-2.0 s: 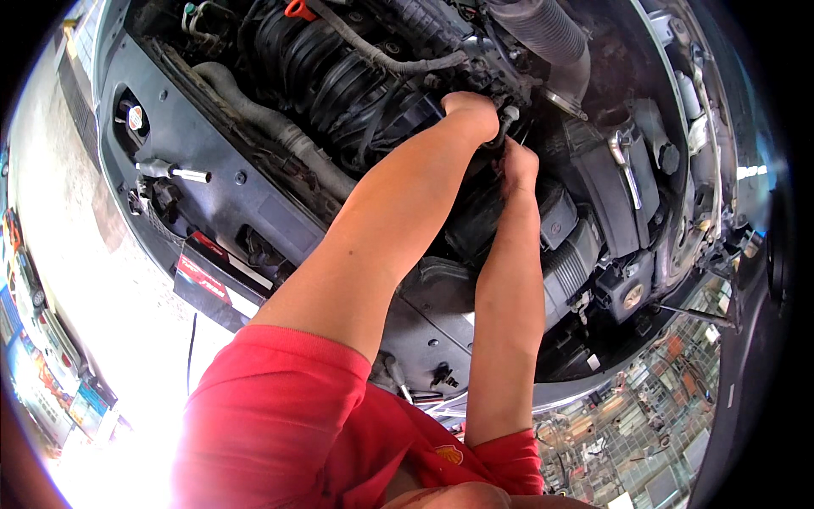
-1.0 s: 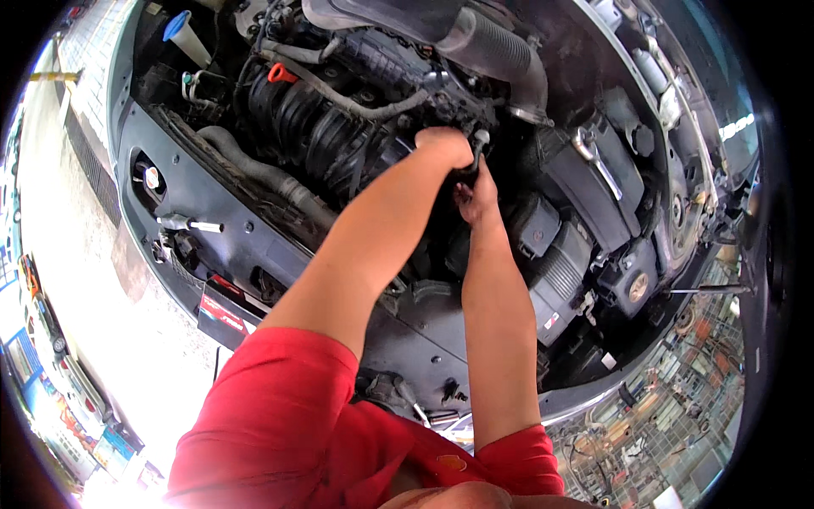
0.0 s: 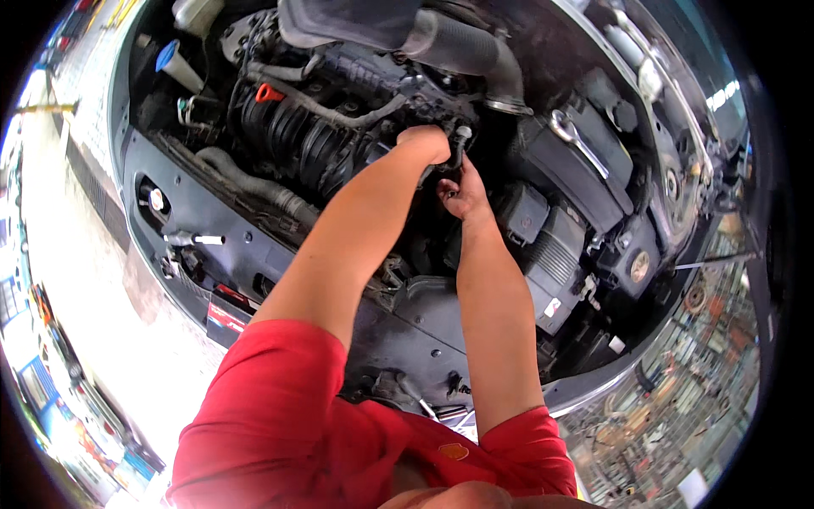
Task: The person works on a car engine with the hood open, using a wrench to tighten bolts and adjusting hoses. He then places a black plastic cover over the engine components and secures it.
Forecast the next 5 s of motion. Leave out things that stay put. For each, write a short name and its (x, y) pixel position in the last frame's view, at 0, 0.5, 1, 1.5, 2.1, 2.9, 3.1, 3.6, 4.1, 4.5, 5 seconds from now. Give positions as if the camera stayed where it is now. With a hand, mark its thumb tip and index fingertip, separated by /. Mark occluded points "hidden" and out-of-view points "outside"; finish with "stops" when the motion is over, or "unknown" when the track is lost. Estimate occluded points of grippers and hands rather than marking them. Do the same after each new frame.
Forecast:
small silver ring wrench: hidden (496, 155) (535, 188) (533, 188) (532, 187) (532, 189) (531, 192) (531, 189) (550, 200) (550, 193) (556, 220)
left hand: (439, 153)/(429, 148) (386, 122)/(385, 115) (381, 112)/(375, 116) (391, 120)/(369, 108) (391, 123)/(366, 109) (387, 127)/(376, 119) (387, 126)/(381, 123) (417, 164)/(407, 146) (402, 327)/(391, 296) (405, 320)/(394, 292) (399, 336)/(386, 310)
right hand: (462, 149)/(448, 157) (489, 179)/(483, 176) (535, 220)/(539, 215) (536, 218)/(539, 216) (534, 217)/(538, 214) (534, 218)/(538, 217) (535, 221)/(538, 217) (535, 216)/(539, 209) (547, 218)/(547, 208) (548, 211)/(549, 202) (549, 232)/(545, 222)

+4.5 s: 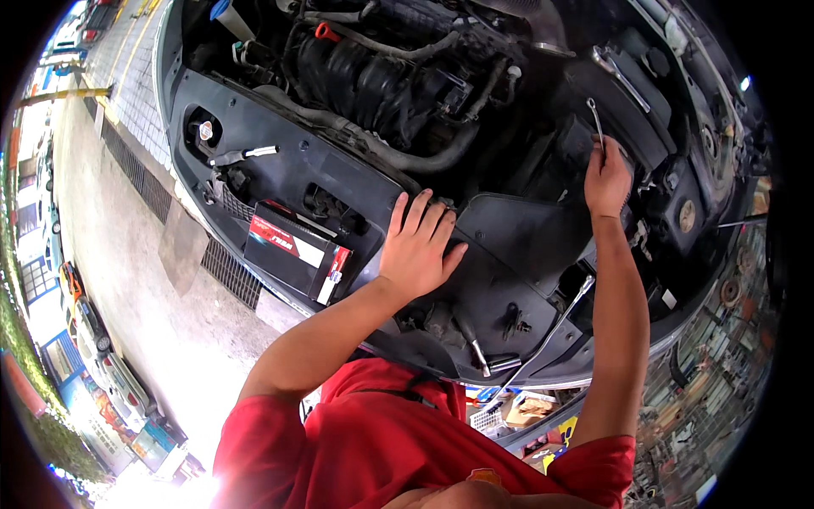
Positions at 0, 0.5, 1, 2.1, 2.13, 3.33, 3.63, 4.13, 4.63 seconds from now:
small silver ring wrench: (598, 129) (606, 155) (627, 154) (627, 164) (627, 161) (602, 147) (595, 135) (587, 139) (583, 132)
left hand: (459, 248)/(450, 215) (453, 266)/(439, 237) (464, 266)/(449, 237) (461, 275)/(445, 249) (459, 274)/(443, 249) (445, 264)/(423, 236) (450, 263)/(428, 236) (458, 256)/(448, 225) (462, 239)/(451, 214)
right hand: (597, 146)/(597, 138) (600, 166)/(595, 157) (616, 164)/(608, 152) (602, 183)/(606, 165) (606, 181)/(606, 164) (596, 165)/(588, 153) (589, 160)/(584, 148) (585, 158)/(586, 151) (586, 144)/(591, 147)

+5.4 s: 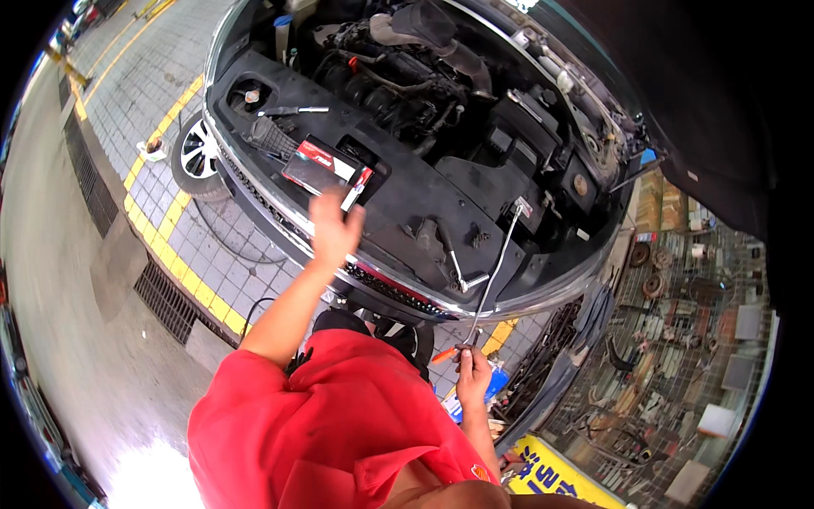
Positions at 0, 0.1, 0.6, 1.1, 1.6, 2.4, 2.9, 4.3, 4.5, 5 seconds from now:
small silver ring wrench: (459, 358) (467, 342) (430, 320) (471, 322) (407, 420) (506, 393) hidden (487, 428) (500, 426) (550, 368)
black and red cardboard parts box: (327, 172) (327, 172) (323, 171) (369, 248) (404, 312) (507, 347) (504, 380) (497, 414) (514, 415) (556, 386)
left hand: (357, 207)/(346, 189) (318, 176)/(297, 166) (301, 161)/(291, 166) (345, 261)/(354, 224) (373, 258)/(403, 261) (469, 299)/(471, 297) (432, 351)/(449, 320) (474, 368)/(477, 359) (490, 373)/(488, 370) (528, 348)/(526, 353)
right hand: (465, 350)/(457, 348) (457, 348)/(449, 345) (426, 332)/(420, 327) (428, 325)/(457, 299) (392, 376)/(399, 366) (502, 381)/(519, 360) (509, 396)/(520, 371) (470, 417)/(494, 408) (487, 412)/(496, 403) (537, 372)/(535, 368)

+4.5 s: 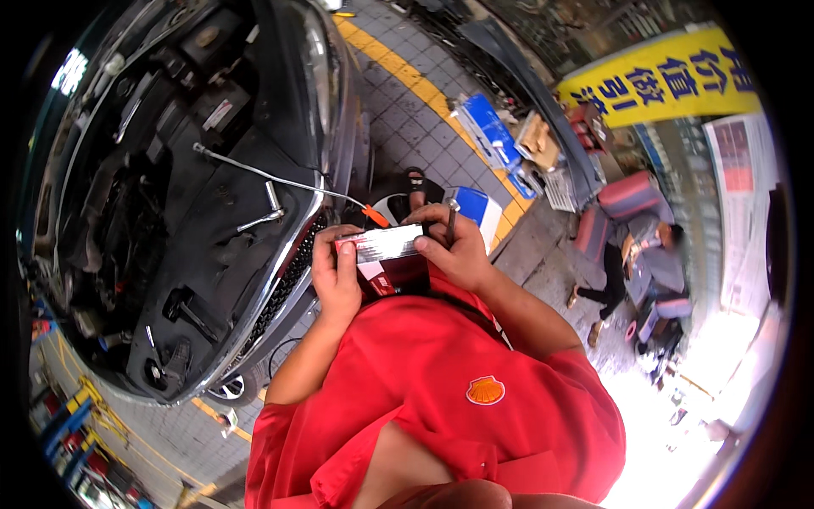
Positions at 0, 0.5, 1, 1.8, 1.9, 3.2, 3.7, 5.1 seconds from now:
small silver ring wrench: (452, 220) (415, 95) (389, 87) hidden hidden (400, 58) (237, 179) hidden
black and red cardboard parts box: (387, 256) (400, 190) (410, 169) (461, 149) (458, 117) (349, 12) stops
long flexible pickup tool with orange handle: (286, 181) (286, 181) (286, 181) (268, 192) (274, 179) (277, 181) (273, 172) (237, 196)
left hand: (346, 240)/(349, 232) (361, 140)/(369, 140) (363, 123)/(370, 130) (339, 218)/(342, 216) (344, 214)/(347, 212) (364, 202)/(354, 206) (344, 195)/(337, 198) (313, 212)/(312, 216)
right hand: (413, 243)/(409, 221) (409, 121)/(404, 120) (401, 106)/(391, 105) (469, 125)/(473, 133) (465, 97)/(470, 104) (395, 65)/(397, 70) (257, 176)/(233, 173) (436, 110)/(434, 121)

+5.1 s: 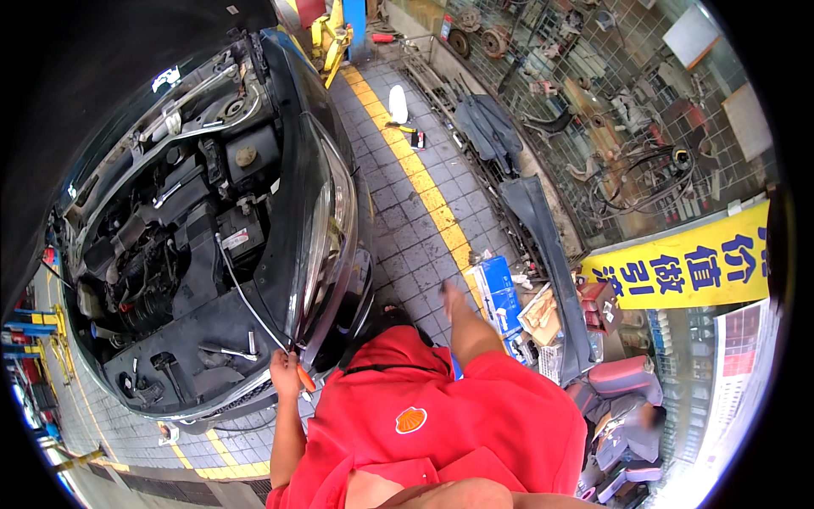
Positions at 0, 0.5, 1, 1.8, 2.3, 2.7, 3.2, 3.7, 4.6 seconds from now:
small silver ring wrench: hidden hidden (462, 237) (261, 307) (247, 294) (258, 299) (239, 298) (244, 334) (249, 334)
long flexible pickup tool with orange handle: (248, 305) (269, 284) (272, 305) (235, 299) (223, 297) (235, 316) (236, 321) (226, 326) (226, 326)
left hand: (298, 349)/(297, 351) (310, 343)/(307, 348) (312, 339)/(311, 333) (310, 336)/(308, 329) (264, 374)/(257, 366) (251, 386)/(242, 380) (256, 390)/(250, 385) (240, 395)/(234, 389) (138, 298)/(135, 296)
right hand: (458, 280)/(454, 289) (446, 245)/(450, 245) (455, 243)/(457, 249) (274, 312)/(276, 308) (260, 288)/(257, 279) (272, 296)/(265, 286) (251, 297)/(248, 292) (259, 327)/(255, 325) (198, 259)/(197, 255)

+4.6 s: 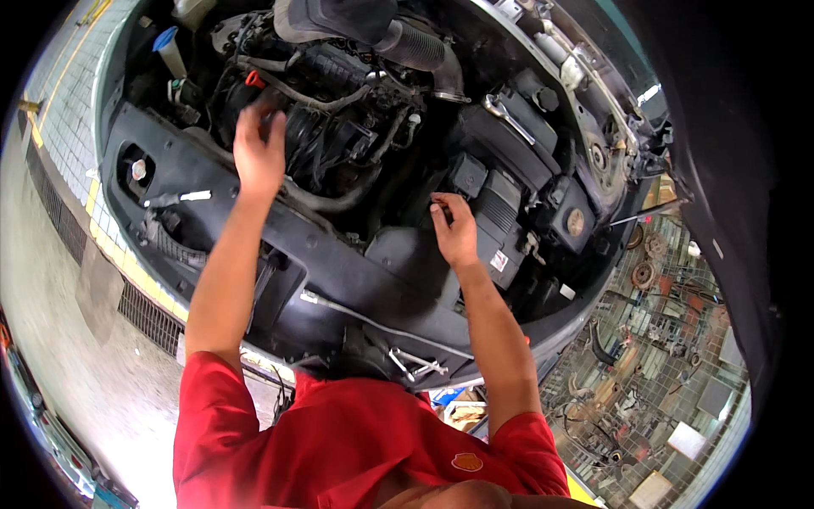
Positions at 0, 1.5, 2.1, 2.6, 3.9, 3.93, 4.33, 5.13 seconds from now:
black plastic air intake duct with resonator box: (354, 18) (394, 92) (370, 57) (387, 32) (417, 149) (415, 149) (404, 154) (417, 159)
left hand: (276, 115)/(270, 102) (356, 135)/(331, 80) (330, 106)/(313, 58) (394, 105)/(355, 68) (407, 207)/(370, 177) (413, 202)/(365, 169) (398, 171)/(376, 170) (411, 183)/(379, 171)
right hand: (434, 210)/(436, 202) (455, 96)/(411, 87) (421, 54)/(406, 44) (446, 27)/(443, 27) (462, 118)/(460, 111) (461, 118)/(462, 110) (453, 121)/(456, 116) (470, 136)/(438, 137)

